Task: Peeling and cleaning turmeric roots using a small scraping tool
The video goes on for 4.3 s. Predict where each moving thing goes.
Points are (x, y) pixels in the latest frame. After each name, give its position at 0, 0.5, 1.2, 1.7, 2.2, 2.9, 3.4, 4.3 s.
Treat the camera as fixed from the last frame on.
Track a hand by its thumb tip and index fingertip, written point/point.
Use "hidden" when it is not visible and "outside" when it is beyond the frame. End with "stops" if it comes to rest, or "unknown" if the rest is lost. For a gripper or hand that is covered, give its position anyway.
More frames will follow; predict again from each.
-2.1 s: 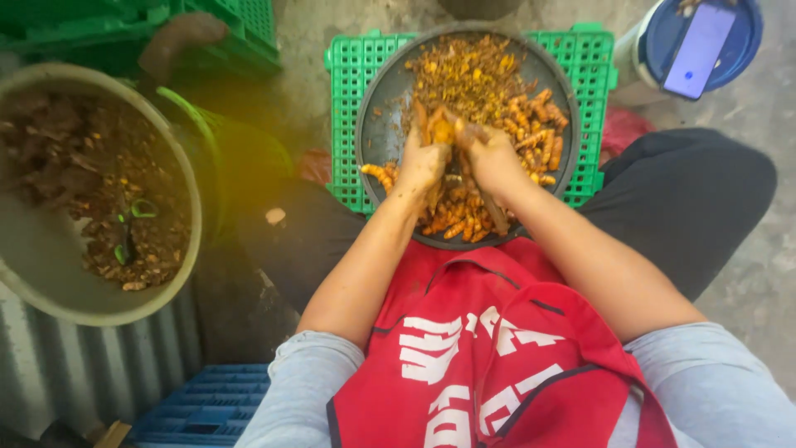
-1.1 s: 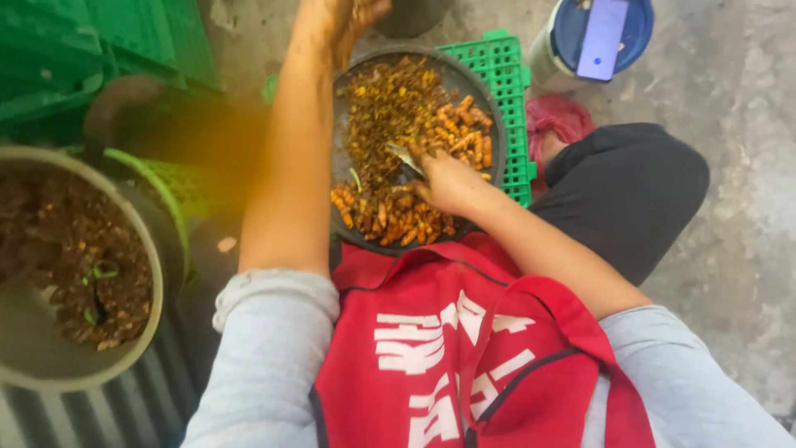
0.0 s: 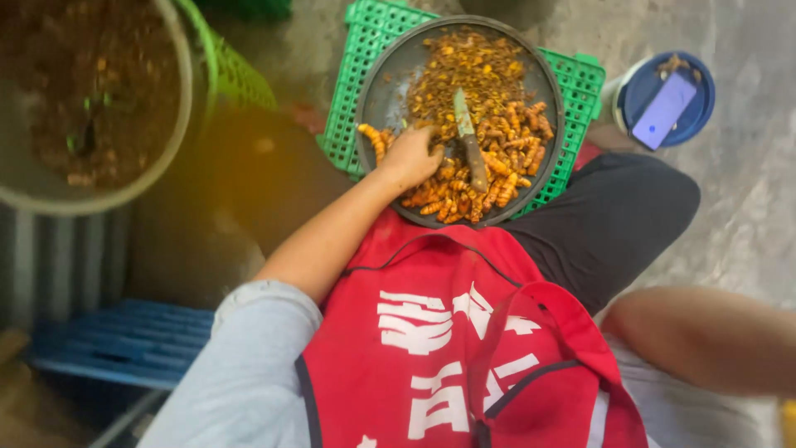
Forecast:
small wooden-handled knife: (469, 139) (469, 139) (469, 139) (469, 139) (469, 139) (549, 115) (589, 116) (541, 123)
left hand: (443, 147)/(440, 131) (443, 150)/(438, 138) (444, 152)/(436, 143) (439, 153)/(431, 147) (441, 154)/(436, 142) (448, 134)/(452, 101) (516, 150)/(536, 120) (389, 108)/(388, 103)
right hand: (630, 192)/(634, 180) (713, 220)/(716, 214) (761, 245)/(765, 245) (750, 188)/(756, 192) (477, 133)/(494, 112) (558, 142)/(545, 113) (591, 122)/(579, 61) (541, 135)/(529, 100)

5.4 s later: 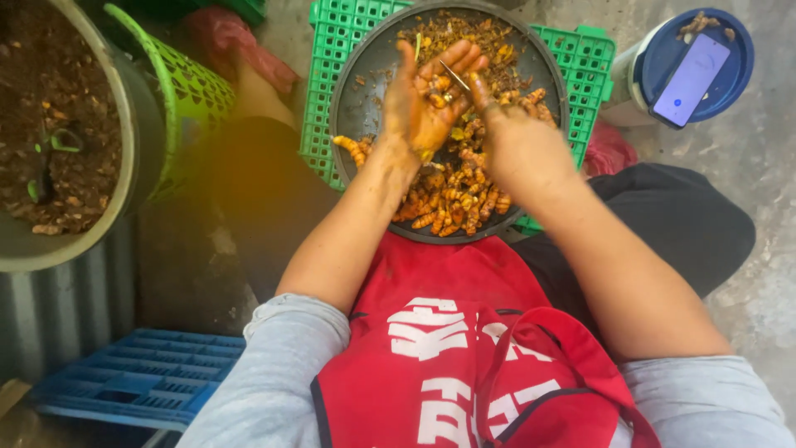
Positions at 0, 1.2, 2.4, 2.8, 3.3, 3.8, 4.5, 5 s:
small wooden-handled knife: (460, 82) (440, 122) (518, 70) (473, 81) (454, 102) (461, 83) (445, 96) (449, 76)
slender turmeric root: (439, 90) (440, 91) (456, 58) (455, 42) (458, 76) (452, 64) (452, 77) (448, 60)
left hand: (401, 42)/(463, 47) (394, 53)/(450, 43) (450, 49)/(453, 19) (451, 44)/(464, 17) (457, 61)/(469, 32) (453, 71)/(467, 35) (451, 59)/(461, 35) (446, 58)/(460, 36)
right hand: (493, 139)/(487, 105) (472, 166)/(449, 108) (498, 66)/(485, 45) (475, 101)/(489, 26) (459, 119)/(476, 44) (467, 102)/(470, 37) (453, 111)/(466, 36) (462, 98)/(461, 36)

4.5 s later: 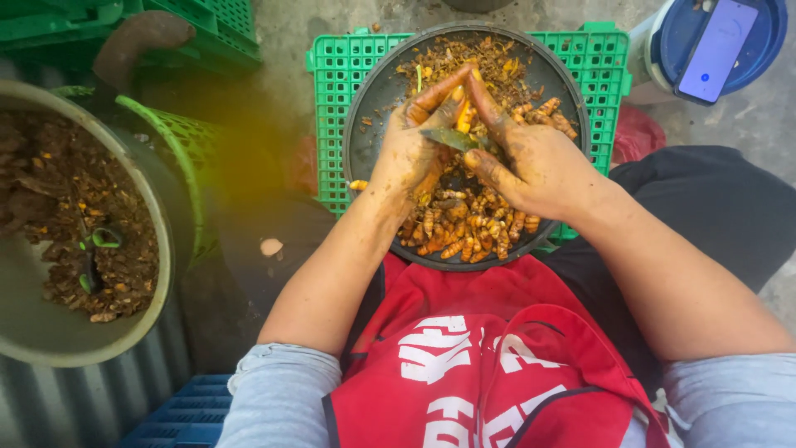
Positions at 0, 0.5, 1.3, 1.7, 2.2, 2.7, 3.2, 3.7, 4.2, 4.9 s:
small wooden-handled knife: (463, 142) (463, 120) (465, 121) (502, 60) (465, 120) (472, 119) (471, 88) (465, 121) (461, 121) (517, 120)
slender turmeric root: (465, 116) (459, 101) (463, 104) (502, 141) (464, 122) (465, 129) (465, 126) (467, 98) (472, 102) (476, 103)
left hand: (462, 100)/(468, 71) (457, 104)/(467, 71) (459, 107)/(465, 82) (496, 131)/(499, 107) (463, 106)/(473, 86) (463, 111)/(473, 92) (463, 112)/(461, 101) (457, 103)/(463, 75) (460, 130)/(468, 80) (464, 113)/(469, 78)
right hand: (473, 154)/(475, 77) (480, 138)/(470, 77) (478, 137)/(476, 71) (508, 82)/(506, 37) (480, 136)/(487, 60) (485, 133)/(484, 65) (498, 114)/(485, 61) (477, 136)/(482, 62) (480, 135)/(485, 61) (509, 89)/(505, 120)

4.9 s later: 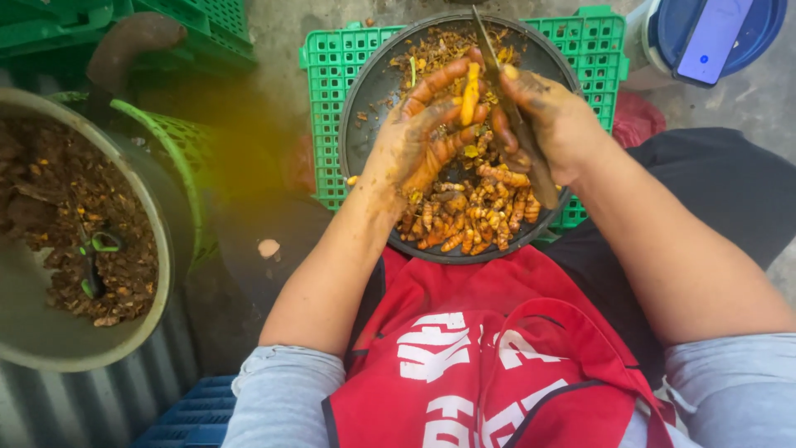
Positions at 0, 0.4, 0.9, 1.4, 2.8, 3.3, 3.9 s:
small wooden-handled knife: (511, 109) (461, 106) (462, 116) (466, 117) (455, 122) (460, 101) (449, 124)
slender turmeric root: (470, 95) (455, 80) (460, 87) (464, 91) (455, 91) (461, 92) (452, 94)
left hand: (458, 105)/(463, 69) (447, 89)/(457, 61) (449, 98)/(456, 67) (455, 110)/(459, 49) (451, 96)/(451, 61) (452, 104)/(455, 60) (449, 95)/(446, 56)
right hand: (502, 78)/(500, 111) (473, 122)/(477, 51) (472, 129)/(482, 48) (477, 133)/(475, 59) (471, 136)/(466, 68) (475, 121)/(469, 57) (465, 139)/(461, 72)

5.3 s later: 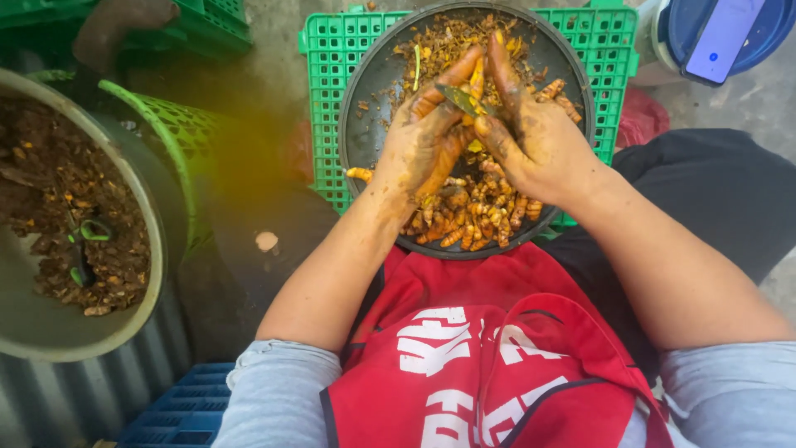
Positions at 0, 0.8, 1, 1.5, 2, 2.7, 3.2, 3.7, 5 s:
small wooden-handled knife: (471, 106) (483, 81) (470, 102) (463, 115) (463, 108) (474, 91) (508, 67) (476, 85) (468, 108)
slender turmeric root: (475, 85) (486, 114) (486, 91) (467, 83) (462, 91) (468, 91) (446, 80) (461, 78) (465, 79)
left hand: (467, 103)/(473, 57) (482, 125)/(487, 84) (483, 123)/(482, 68) (445, 128)/(467, 66) (452, 115)/(447, 39) (461, 112)/(435, 36) (459, 91)/(440, 52) (457, 89)/(452, 68) (455, 94)/(461, 58)
right hand: (484, 118)/(500, 38) (502, 105)/(491, 49) (496, 113)/(495, 41) (479, 130)/(493, 46) (479, 123)/(501, 38) (484, 107)/(484, 53) (507, 65)/(491, 37) (485, 105)/(492, 32) (485, 127)/(490, 49)

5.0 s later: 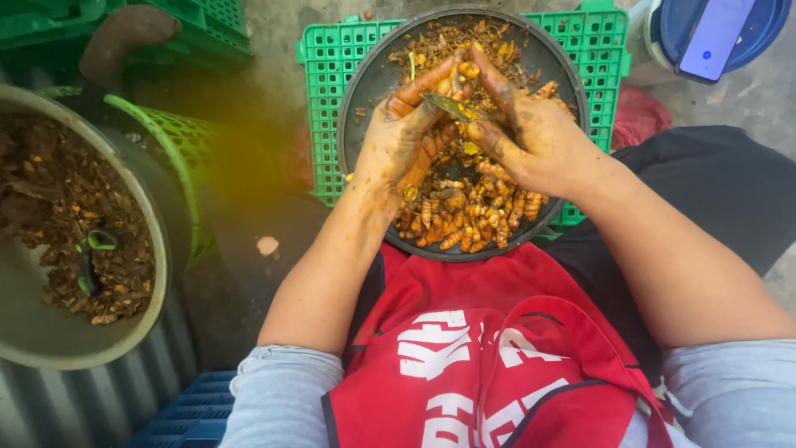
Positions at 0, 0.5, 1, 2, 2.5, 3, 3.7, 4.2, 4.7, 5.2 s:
small wooden-handled knife: (460, 112) (464, 101) (465, 107) (525, 173) (465, 133) (495, 119) (459, 120) (461, 125) (472, 115) (471, 134)
slender turmeric root: (456, 85) (468, 100) (465, 105) (452, 92) (470, 95) (488, 117) (476, 98) (469, 108) (467, 129) (461, 96)
left hand: (447, 99)/(452, 64) (456, 109)/(460, 78) (456, 106)/(463, 77) (441, 99)/(453, 65) (458, 108)/(470, 74) (479, 129)/(489, 98) (457, 115)/(468, 85) (457, 121)/(472, 94) (460, 122)/(471, 111) (459, 115)/(462, 86)
right hand: (477, 130)/(479, 54) (482, 112)/(483, 35) (483, 122)/(481, 51) (499, 128)/(483, 117) (471, 155)/(488, 89) (485, 111)/(509, 50) (468, 139)/(487, 75) (472, 144)/(488, 76) (483, 134)/(483, 81) (476, 137)/(488, 71)

